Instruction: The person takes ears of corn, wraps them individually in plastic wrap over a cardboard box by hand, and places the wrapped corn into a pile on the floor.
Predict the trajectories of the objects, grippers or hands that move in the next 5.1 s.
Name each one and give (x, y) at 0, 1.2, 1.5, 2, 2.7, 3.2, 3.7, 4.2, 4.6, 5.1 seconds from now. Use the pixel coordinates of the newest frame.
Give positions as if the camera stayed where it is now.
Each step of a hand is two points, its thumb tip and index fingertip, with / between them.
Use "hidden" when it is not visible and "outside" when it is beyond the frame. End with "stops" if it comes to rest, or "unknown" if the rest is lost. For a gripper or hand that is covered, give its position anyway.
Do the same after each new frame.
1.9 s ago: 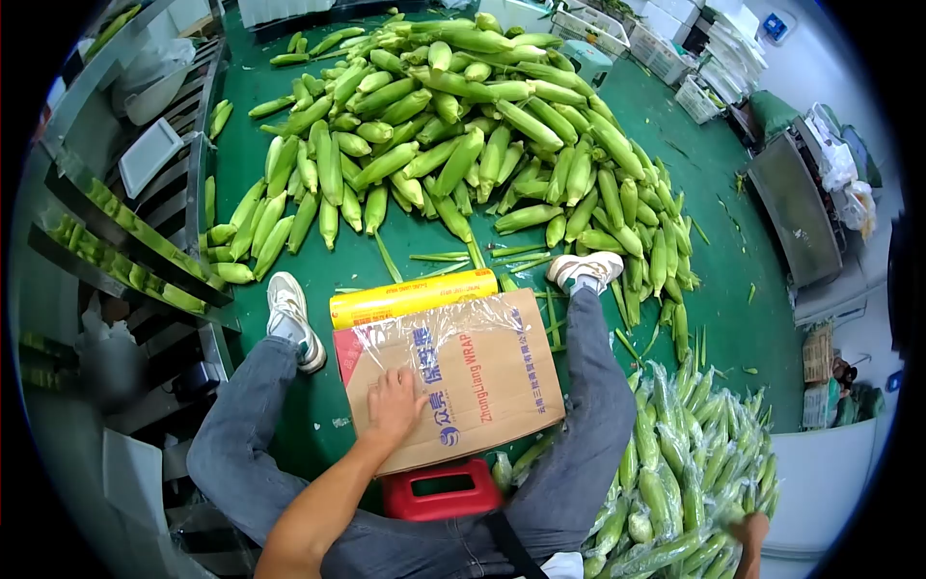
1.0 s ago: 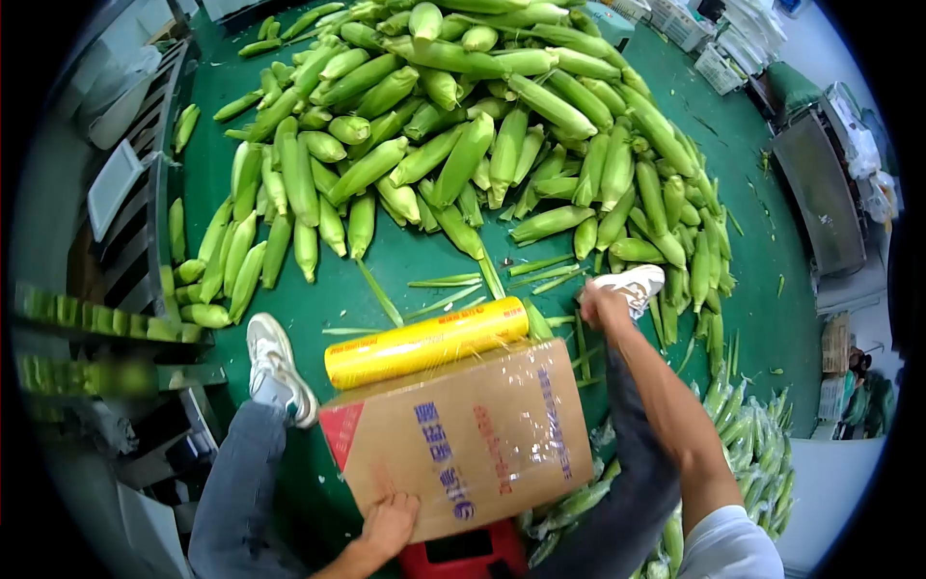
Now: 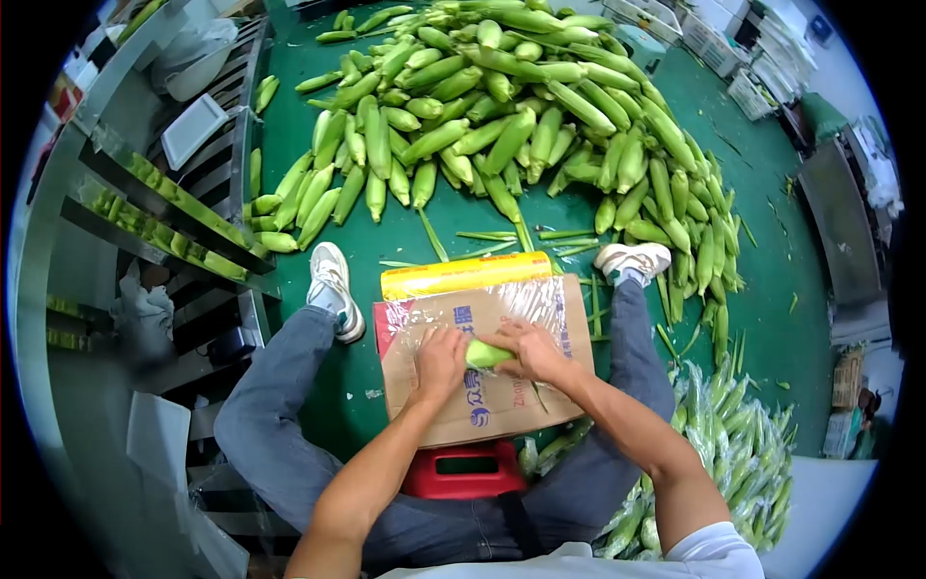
ear of corn: (489, 355) (488, 349) (495, 415) (476, 348) (504, 350) (503, 363) (512, 390) (528, 412) (538, 560) (464, 479)
left hand: (465, 344)/(455, 335) (461, 373)/(465, 341) (475, 430)/(475, 397) (476, 357)/(469, 327) (477, 359)/(465, 329) (492, 358)/(500, 346) (496, 406)/(498, 373) (513, 437)/(519, 402) (512, 577)/(548, 546) (414, 495)/(465, 496)
right hand: (502, 368)/(487, 334) (521, 319)/(523, 315) (519, 423)/(520, 394) (479, 327)/(488, 317) (503, 315)/(508, 308) (502, 329)/(503, 320) (495, 343)/(500, 326) (493, 346)/(501, 329) (494, 359)/(506, 345) (517, 434)/(514, 399)

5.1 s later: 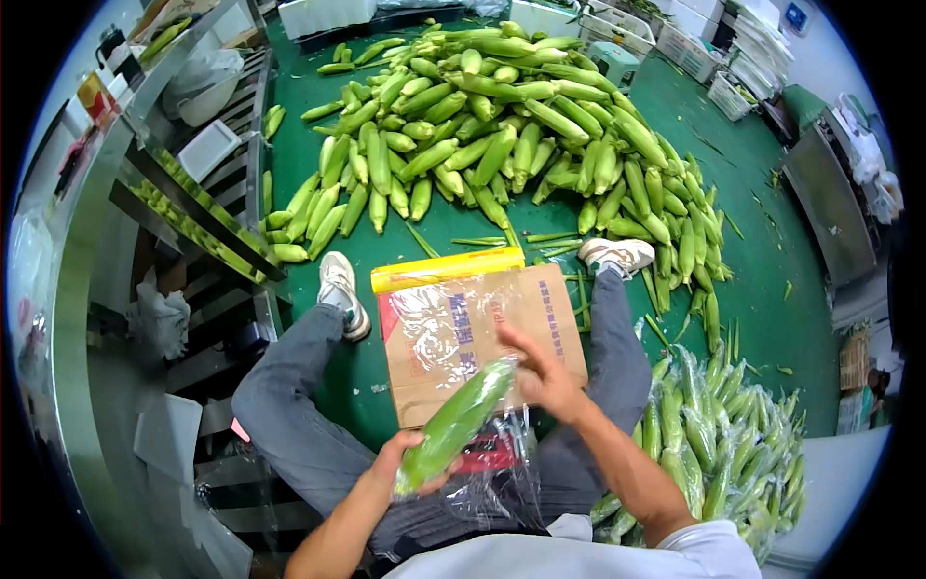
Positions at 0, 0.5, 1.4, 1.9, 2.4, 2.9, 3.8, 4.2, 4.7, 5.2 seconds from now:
cardboard box: (482, 345) (482, 345) (482, 345) (483, 342) (482, 348) (474, 367) (482, 344) stops
ear of corn: (457, 421) (495, 396) (765, 548) hidden hidden hidden hidden hidden hidden hidden
ear of corn: (587, 217) (587, 217) (587, 217) (587, 217) (587, 217) (587, 210) (468, 346) (484, 336) (471, 347) (468, 319)
left hand: (412, 440)/(461, 448) (485, 427)/(483, 399) (451, 367)/(445, 359) (439, 372)/(439, 370) (421, 398)/(424, 392) (426, 397)/(425, 390) (437, 337)/(437, 325) (446, 357)/(457, 330) (440, 366)/(450, 337) (440, 322)/(433, 299)
right hand: (502, 376)/(498, 348) (514, 402)/(527, 370) (754, 542)/(762, 541) (580, 353)/(599, 327) (584, 351)/(588, 349) (577, 212)/(594, 222) (497, 358)/(479, 328) (540, 363)/(548, 345) (494, 333)/(501, 327) (488, 304)/(494, 295)

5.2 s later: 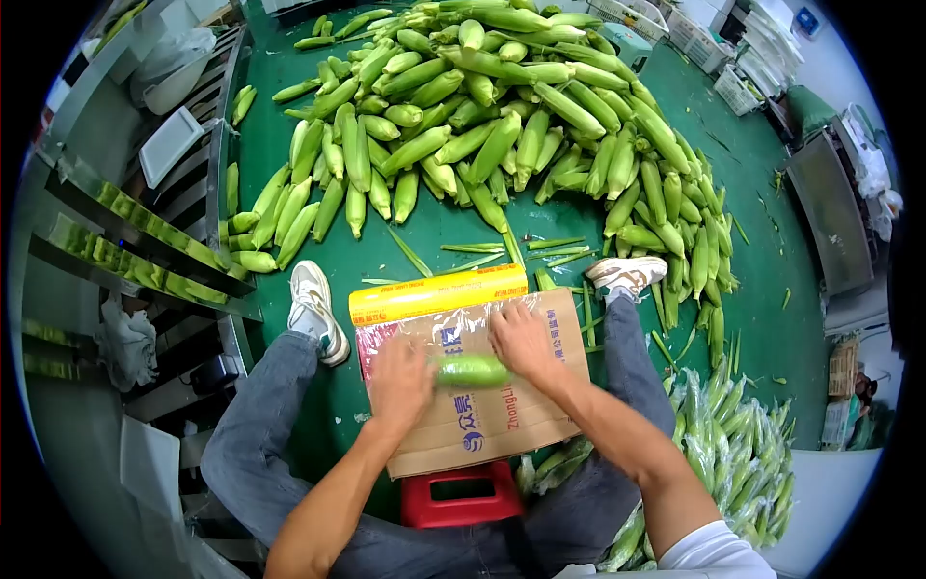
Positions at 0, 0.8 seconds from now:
ear of corn: (466, 371) (509, 488)
left hand: (432, 372)/(422, 345) (474, 468)/(486, 479)
right hand: (488, 344)/(496, 332) (522, 484)/(504, 442)

